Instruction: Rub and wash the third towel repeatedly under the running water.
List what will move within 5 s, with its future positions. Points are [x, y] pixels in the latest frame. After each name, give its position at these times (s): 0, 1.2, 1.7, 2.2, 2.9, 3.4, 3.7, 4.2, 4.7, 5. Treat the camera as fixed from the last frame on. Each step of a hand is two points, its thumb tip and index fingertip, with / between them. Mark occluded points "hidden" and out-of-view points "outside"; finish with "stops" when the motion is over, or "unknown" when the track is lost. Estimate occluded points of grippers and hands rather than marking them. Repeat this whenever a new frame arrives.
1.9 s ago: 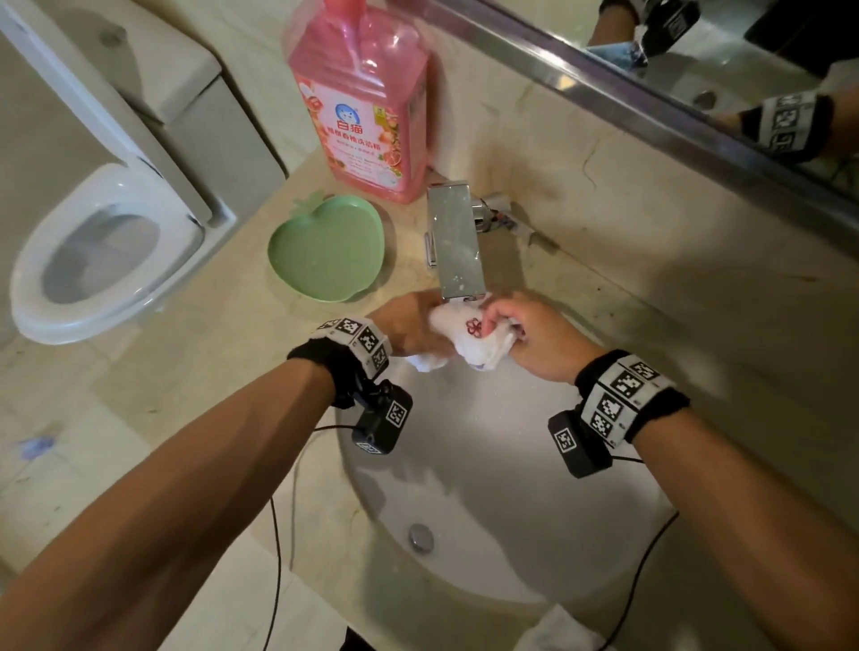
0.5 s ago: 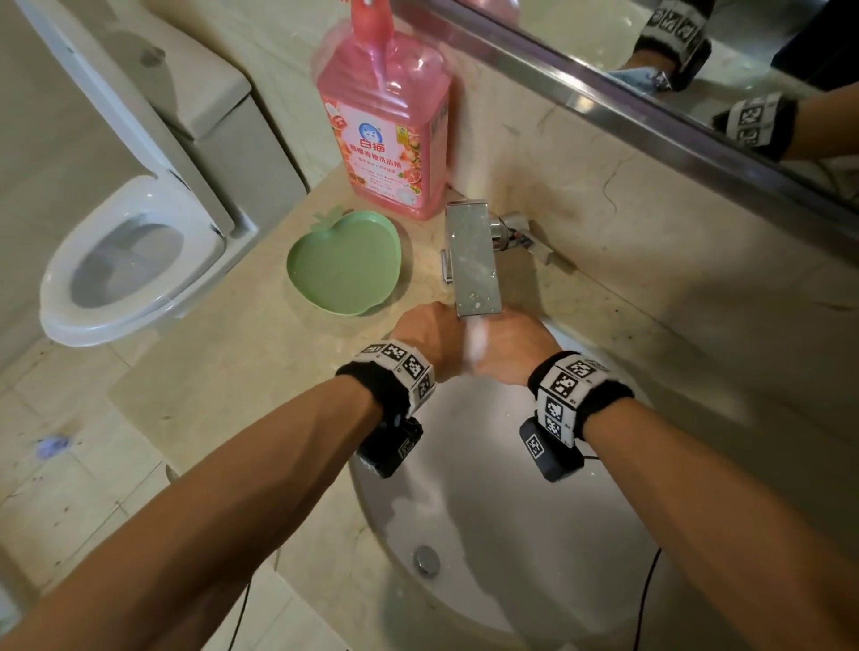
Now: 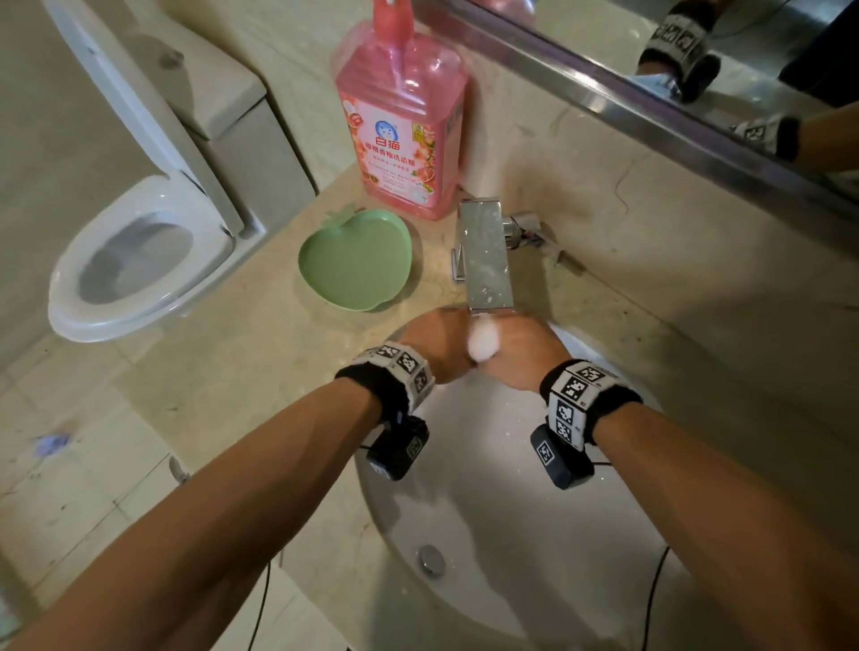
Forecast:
white towel with red flower: [482, 340] [494, 348] [480, 341] [470, 348] [488, 339] [490, 345] [486, 344] [460, 347] [476, 355] [482, 351]
left hand: [477, 355]/[473, 326] [486, 337]/[481, 317] [468, 310]/[467, 318] [477, 379]/[470, 321] [481, 329]/[478, 323] [487, 345]/[488, 327] unknown
right hand: [476, 356]/[473, 336] [498, 347]/[518, 331] [452, 357]/[472, 309] [497, 349]/[474, 305] [470, 374]/[476, 342] [472, 372]/[483, 341] [485, 368]/[464, 340] [470, 356]/[473, 332] [493, 342]/[507, 341] [488, 349]/[515, 321]

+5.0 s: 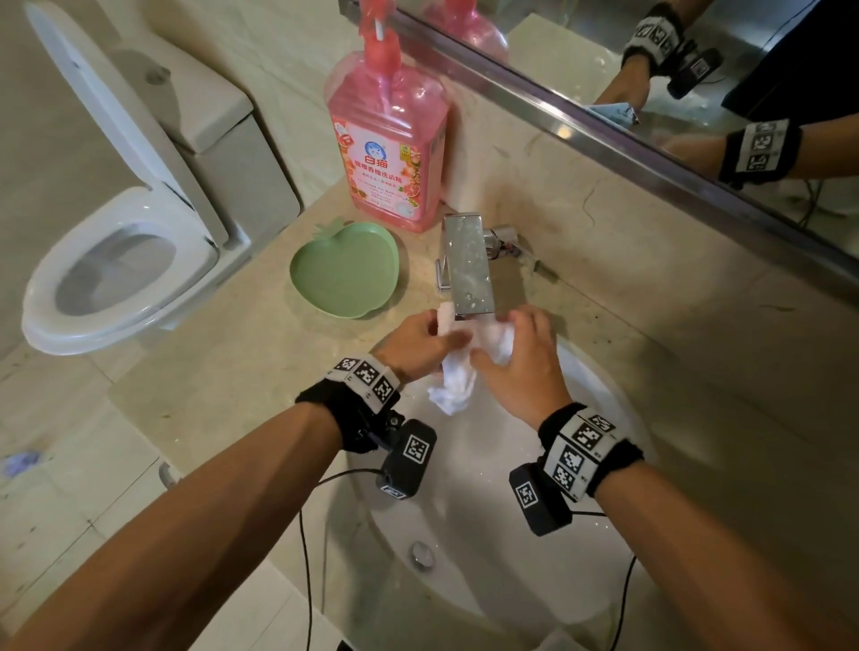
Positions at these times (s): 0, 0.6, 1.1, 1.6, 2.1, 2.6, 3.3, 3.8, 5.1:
white towel with red flower: [467, 354] [451, 364] [499, 362] [474, 355] [434, 351] [456, 357] [467, 368] [456, 342] [467, 351]
left hand: [471, 330]/[463, 328] [453, 328]/[436, 335] [492, 318]/[477, 327] [439, 337]/[425, 358] [424, 296]/[404, 327] [446, 338]/[440, 356] [452, 348]/[442, 333] [444, 335]/[451, 348] [458, 354]/[453, 342]
right hand: [473, 353]/[497, 326] [468, 335]/[461, 335] [514, 315]/[526, 329] [498, 289]/[502, 301] [463, 327]/[447, 324] [473, 344]/[456, 330] [498, 341]/[468, 321] [427, 363]/[443, 327] [461, 365]/[466, 349]

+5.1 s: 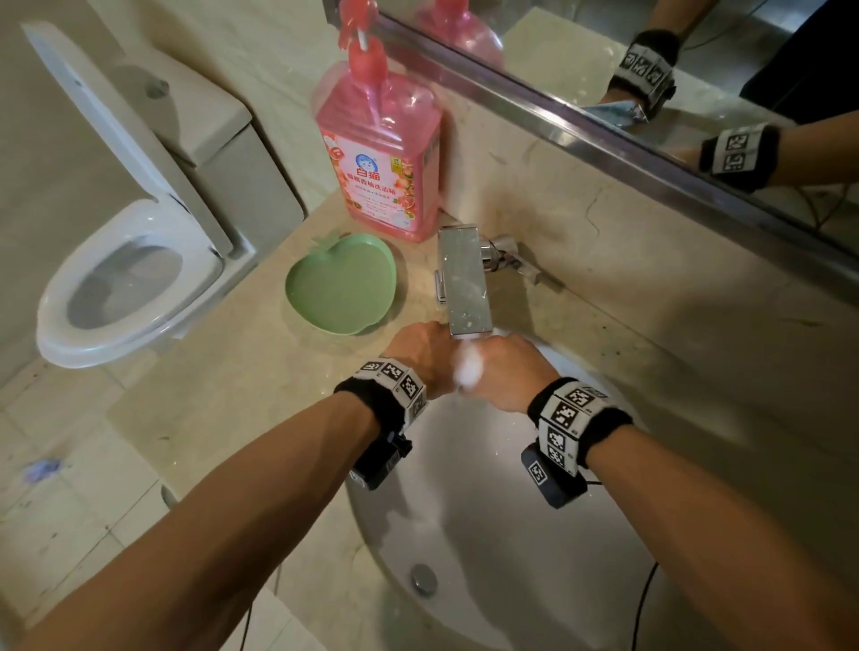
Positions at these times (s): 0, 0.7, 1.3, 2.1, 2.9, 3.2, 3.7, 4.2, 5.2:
white towel with red flower: [467, 365] [463, 359] [460, 381] [453, 373] [442, 372] [466, 365] [466, 363] [475, 362] [440, 358]
left hand: [458, 369]/[453, 356] [447, 375]/[437, 343] [458, 350]/[456, 347] [404, 367]/[423, 348] [437, 397]/[428, 343] [456, 381]/[462, 358] [450, 370]/[444, 356] [460, 360]/[448, 350] [445, 376]/[442, 317]
right hand: [461, 381]/[466, 363] [451, 367]/[458, 347] [445, 363]/[461, 341] [510, 368]/[480, 362] [469, 376]/[469, 374] [480, 374]/[469, 346] [444, 401]/[447, 357] [475, 373]/[476, 361] [453, 372]/[445, 332]

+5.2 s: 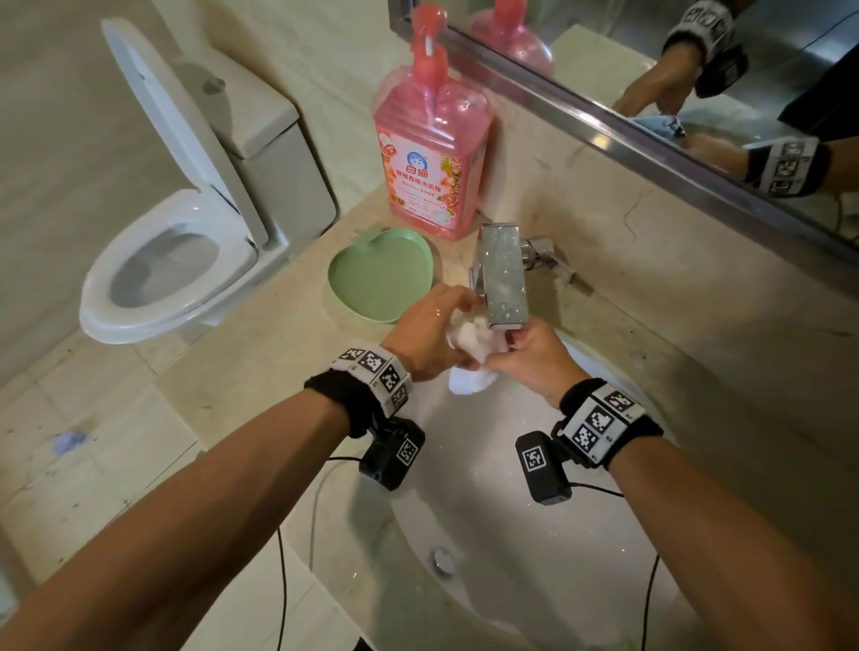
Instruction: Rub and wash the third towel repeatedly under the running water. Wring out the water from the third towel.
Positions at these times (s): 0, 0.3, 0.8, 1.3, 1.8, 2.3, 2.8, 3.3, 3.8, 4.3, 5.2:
white towel with red flower: [474, 349] [490, 356] [489, 360] [482, 361] [524, 351] [479, 350] [520, 342] [487, 412] [496, 410] [504, 410] [495, 412]
left hand: [478, 365]/[479, 310] [494, 353]/[470, 331] [477, 310]/[460, 333] [487, 383]/[478, 328] [511, 365]/[503, 322] [480, 378]/[479, 346] [502, 369]/[500, 331] [454, 385]/[486, 358] [454, 396]/[465, 396] [480, 432]/[476, 416] [453, 413]/[485, 381]
right hand: [485, 363]/[479, 325] [491, 354]/[496, 335] [499, 340]/[511, 329] [507, 359]/[507, 321] [532, 329]/[532, 334] [492, 355]/[488, 323] [531, 338]/[547, 280] [473, 441]/[472, 408] [490, 426]/[503, 415] [510, 428]/[506, 387] [478, 457]/[497, 433]

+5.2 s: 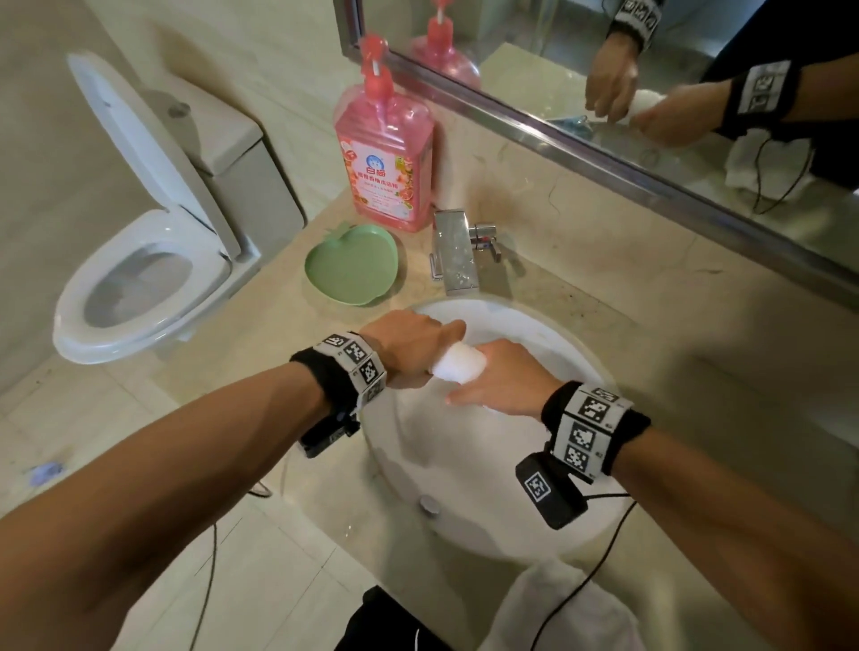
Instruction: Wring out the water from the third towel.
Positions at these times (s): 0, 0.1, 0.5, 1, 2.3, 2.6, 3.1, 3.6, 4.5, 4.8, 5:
white towel with red flower: [458, 362] [460, 370] [467, 383] [473, 355] [470, 366] [468, 375] [459, 354] [453, 334] [413, 385] [409, 416] [401, 423]
left hand: [424, 367]/[448, 338] [428, 375]/[450, 348] [445, 405]/[455, 393] [436, 381]/[470, 326] [468, 400]/[457, 384] [454, 416]/[452, 410] [460, 383]/[449, 371] [457, 358]/[456, 336] [423, 359]/[438, 359] [410, 399]/[428, 381] [417, 416]/[423, 377]
right hand: [446, 398]/[461, 380] [455, 396]/[468, 378] [473, 391]/[479, 368] [452, 375]/[455, 366] [474, 376]/[479, 352] [470, 379]/[473, 352] [470, 371]/[470, 336] [462, 339]/[470, 311] [439, 363]/[448, 343] [433, 387]/[435, 364] [444, 395]/[454, 393]

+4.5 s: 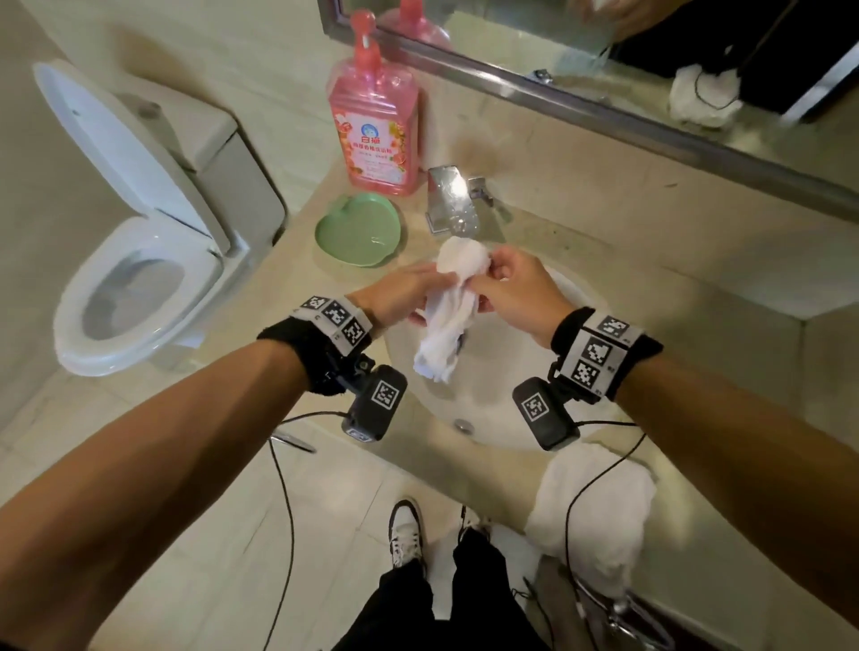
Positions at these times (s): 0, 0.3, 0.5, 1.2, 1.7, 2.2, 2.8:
white towel with red flower: [448, 306] [450, 332] [444, 338] [479, 345] [572, 435] [623, 534] [596, 516]
left hand: [457, 279]/[466, 281] [450, 315]/[458, 304] [457, 329]/[454, 301] [455, 332]/[463, 307] [558, 407]/[537, 401] [604, 492]/[583, 477] [568, 528]/[573, 470]
right hand: [467, 285]/[471, 269] [467, 303]/[467, 282] [477, 308]/[487, 302] [512, 364]/[519, 317] [628, 471]/[624, 418] [675, 571]/[676, 526] [623, 563]/[633, 520]

